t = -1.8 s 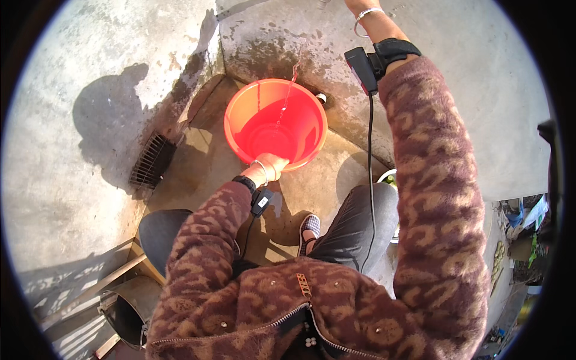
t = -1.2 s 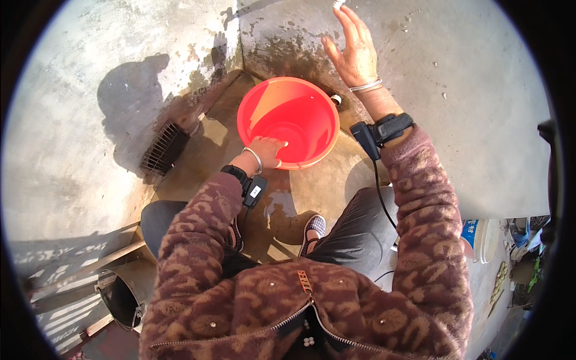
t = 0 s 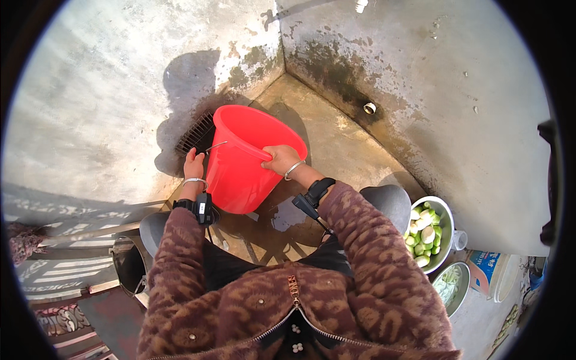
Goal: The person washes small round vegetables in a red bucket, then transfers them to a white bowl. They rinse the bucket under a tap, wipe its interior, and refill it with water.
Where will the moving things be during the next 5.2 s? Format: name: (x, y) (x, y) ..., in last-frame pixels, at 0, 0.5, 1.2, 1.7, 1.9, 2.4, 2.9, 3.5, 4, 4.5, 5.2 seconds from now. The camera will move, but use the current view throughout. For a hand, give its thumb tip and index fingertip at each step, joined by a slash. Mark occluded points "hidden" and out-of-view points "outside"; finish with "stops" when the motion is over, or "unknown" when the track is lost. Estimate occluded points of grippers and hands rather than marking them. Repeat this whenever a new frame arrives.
red plastic bucket: (255, 157) (245, 130) (257, 132) (316, 108) (322, 106) (320, 107) (316, 109) (311, 122) (309, 123) (312, 125) (304, 122)
left hand: (202, 153)/(195, 147) (226, 127)/(222, 110) (247, 123)/(250, 106) (249, 149)/(253, 140) (263, 157)/(266, 148) (288, 150)/(290, 131) (301, 154)/(306, 141) (297, 165)/(301, 153) (292, 163)/(294, 151) (282, 172)/(284, 158) (278, 135)/(279, 121)
right hand: (263, 164)/(264, 157) (289, 119)/(285, 120) (293, 113)/(289, 115) (314, 139)/(315, 132) (321, 144)/(321, 133) outside outside outside (341, 108)/(344, 95) (312, 161)/(310, 153) (312, 161)/(311, 152)

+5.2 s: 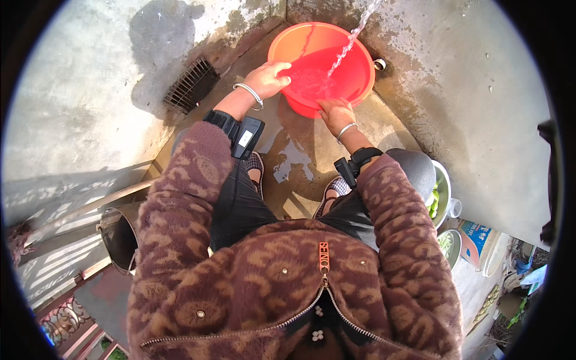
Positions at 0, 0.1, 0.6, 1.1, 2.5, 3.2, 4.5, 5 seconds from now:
red plastic bucket: (320, 68) (322, 68) (320, 72) (321, 74) (341, 90) (324, 78) stops
left hand: (288, 81)/(289, 66) (294, 84)/(295, 68) (309, 103)/(310, 90) (322, 89)/(321, 78) outside/(396, 4) (329, 25)/(365, 27) (293, 49)/(303, 48) (288, 55)/(294, 53)
right hand: (321, 111)/(318, 102) (319, 111)/(316, 102) (326, 119)/(323, 115) (332, 122)/(329, 115) (330, 117)/(329, 109) (451, 82)/(435, 62) (406, 72)/(395, 65) (383, 83)/(378, 81)

